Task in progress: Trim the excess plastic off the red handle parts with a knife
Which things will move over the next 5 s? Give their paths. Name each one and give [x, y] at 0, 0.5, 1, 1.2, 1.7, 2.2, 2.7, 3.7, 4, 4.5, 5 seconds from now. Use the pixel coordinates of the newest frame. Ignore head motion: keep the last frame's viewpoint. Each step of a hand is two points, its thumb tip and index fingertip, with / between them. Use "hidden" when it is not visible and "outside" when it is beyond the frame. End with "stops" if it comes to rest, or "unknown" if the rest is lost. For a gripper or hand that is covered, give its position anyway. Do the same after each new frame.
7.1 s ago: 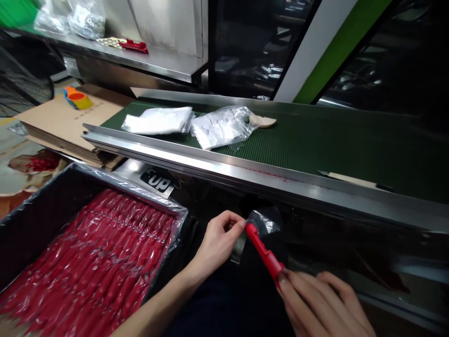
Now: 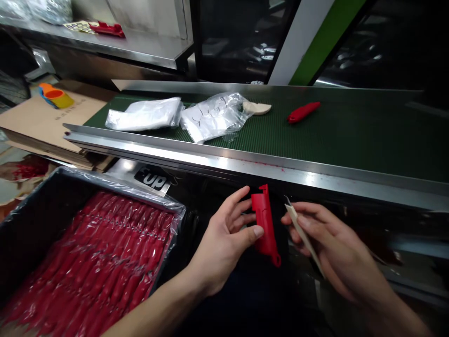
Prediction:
red plastic handle part: [265, 225] [257, 223] [248, 257] [251, 265] [251, 270] [252, 265] [252, 244] [254, 261] [254, 266] [249, 281] [248, 285]
trimming knife with pale handle: [303, 236] [311, 260] [307, 241] [303, 242] [305, 244] [299, 255] [296, 288] [360, 263] [370, 264] [351, 270] [361, 277]
left hand: [267, 227]/[249, 189] [254, 225]/[249, 195] [274, 242]/[270, 219] [268, 245]/[277, 228] [269, 252]/[278, 231] [266, 246]/[275, 229] [265, 229]/[273, 215] [305, 277]/[285, 239] [306, 283]/[292, 248] [297, 284]/[298, 255] [291, 283]/[307, 271]
right hand: [298, 217]/[289, 209] [298, 233]/[282, 219] [310, 248]/[292, 229] [313, 250]/[291, 232] [317, 253]/[294, 234] [315, 262]/[290, 245] [302, 301]/[269, 282] [328, 257]/[308, 240] [331, 250]/[315, 233] [331, 270]/[315, 253] [339, 270]/[330, 254]

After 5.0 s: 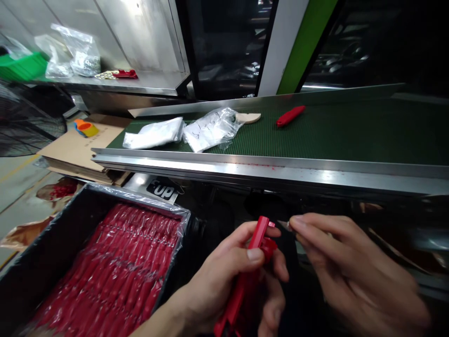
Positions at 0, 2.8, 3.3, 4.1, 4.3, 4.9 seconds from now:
red plastic handle part: [246, 276] [293, 142] stops
red plastic handle part: [290, 116] [297, 141] [270, 243] [262, 260] [263, 260] [256, 231]
trimming knife with pale handle: [290, 227] hidden [295, 203] [287, 215] [286, 220] [274, 265]
left hand: [261, 250]/[275, 242] [310, 138]/[314, 112] [274, 218]/[279, 206] [264, 229]/[271, 218] [265, 229]/[273, 218] [255, 206]/[263, 195]

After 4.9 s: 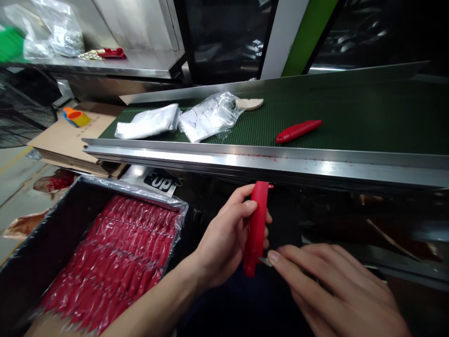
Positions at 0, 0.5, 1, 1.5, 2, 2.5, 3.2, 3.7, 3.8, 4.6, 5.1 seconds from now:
red plastic handle part: [256, 227] [258, 249] [262, 259] [259, 271] [263, 275] [255, 283] [233, 288] [231, 289] [230, 289] [237, 308] [240, 252]
trimming knife with pale handle: [274, 263] [303, 216] [301, 219] [299, 227] [302, 231] [299, 237] [303, 209] [293, 231] [293, 232] [329, 205] [292, 253]
left hand: [255, 202]/[264, 189] [287, 250]/[272, 209] [290, 263]/[279, 223] [280, 263]/[281, 229] [282, 267]/[286, 235] [270, 270]/[283, 241] [238, 252]/[278, 248] [233, 246]/[281, 260] [231, 245]/[279, 260] [244, 272]/[284, 291] [228, 216]/[256, 211]
right hand: [296, 277]/[268, 262] [317, 235]/[299, 215] [317, 235]/[298, 214] [320, 251]/[302, 230] [322, 254]/[304, 234] [319, 256]/[302, 238] [314, 228]/[303, 208] [308, 251]/[283, 237] [308, 251]/[281, 237] [336, 228]/[343, 211] [312, 271]/[296, 256]

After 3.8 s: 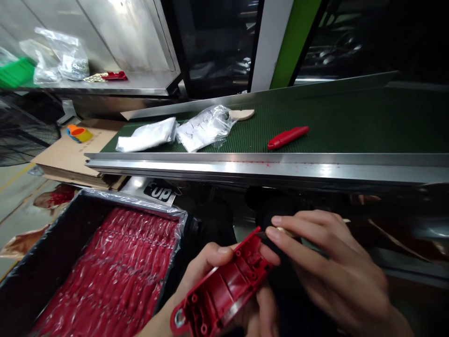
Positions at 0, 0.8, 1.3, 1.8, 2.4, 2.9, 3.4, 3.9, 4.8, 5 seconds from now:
red plastic handle part: [224, 288] [233, 308] [235, 254] [232, 230] [228, 223] [219, 217] [214, 213] [188, 204] [213, 209] [216, 209]
trimming knife with pale handle: [281, 230] [312, 204] [284, 251] [266, 273] [274, 245] [251, 252] [297, 181] [330, 129] [326, 143] [326, 143]
left hand: [225, 247]/[270, 259] [239, 273]/[276, 290] [223, 220]/[249, 214] [222, 205]/[239, 193] [215, 198]/[235, 190] [210, 196]/[225, 187] [202, 192]/[218, 184] [183, 214]/[209, 181] [189, 203]/[194, 196] [191, 207]/[196, 200]
right hand: [299, 250]/[271, 237] [323, 226]/[322, 208] [303, 269]/[285, 254] [276, 282]/[247, 272] [291, 261]/[269, 250] [262, 264]/[235, 253] unknown

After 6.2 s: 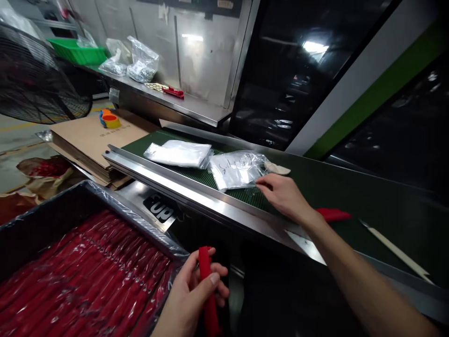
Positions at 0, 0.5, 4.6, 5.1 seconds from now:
red plastic handle part: [208, 288] [207, 291] outside hidden
small clear plastic bag: hidden [249, 183] outside hidden
left hand: [221, 269]/[213, 252] [223, 284]/[216, 265] outside unknown

